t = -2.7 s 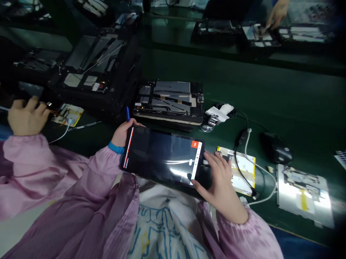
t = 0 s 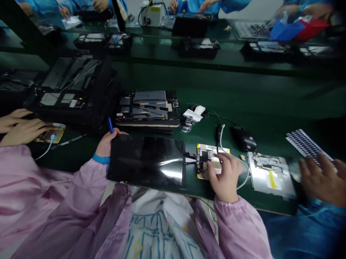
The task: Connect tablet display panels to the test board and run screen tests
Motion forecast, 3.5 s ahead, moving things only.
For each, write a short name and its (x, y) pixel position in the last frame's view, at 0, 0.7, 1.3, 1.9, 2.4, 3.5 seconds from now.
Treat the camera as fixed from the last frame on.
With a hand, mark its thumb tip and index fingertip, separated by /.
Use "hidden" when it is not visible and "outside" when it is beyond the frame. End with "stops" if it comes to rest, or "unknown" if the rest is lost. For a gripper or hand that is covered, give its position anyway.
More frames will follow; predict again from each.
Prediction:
black tablet display panel: (147, 160) (147, 161) (145, 161) (146, 163) (143, 170) (147, 157)
blue pen: (111, 126) (111, 127) (110, 127) (110, 128) (94, 145) (137, 172)
left hand: (119, 128)/(118, 133) (120, 133)/(118, 134) (120, 132)/(117, 134) (120, 136)/(117, 136) (108, 151)/(107, 144) (158, 181)/(157, 180)
right hand: (209, 161)/(212, 155) (199, 165)/(196, 160) (200, 164)/(201, 162) (203, 163)/(201, 165) (178, 167)/(189, 173) (165, 181)/(162, 179)

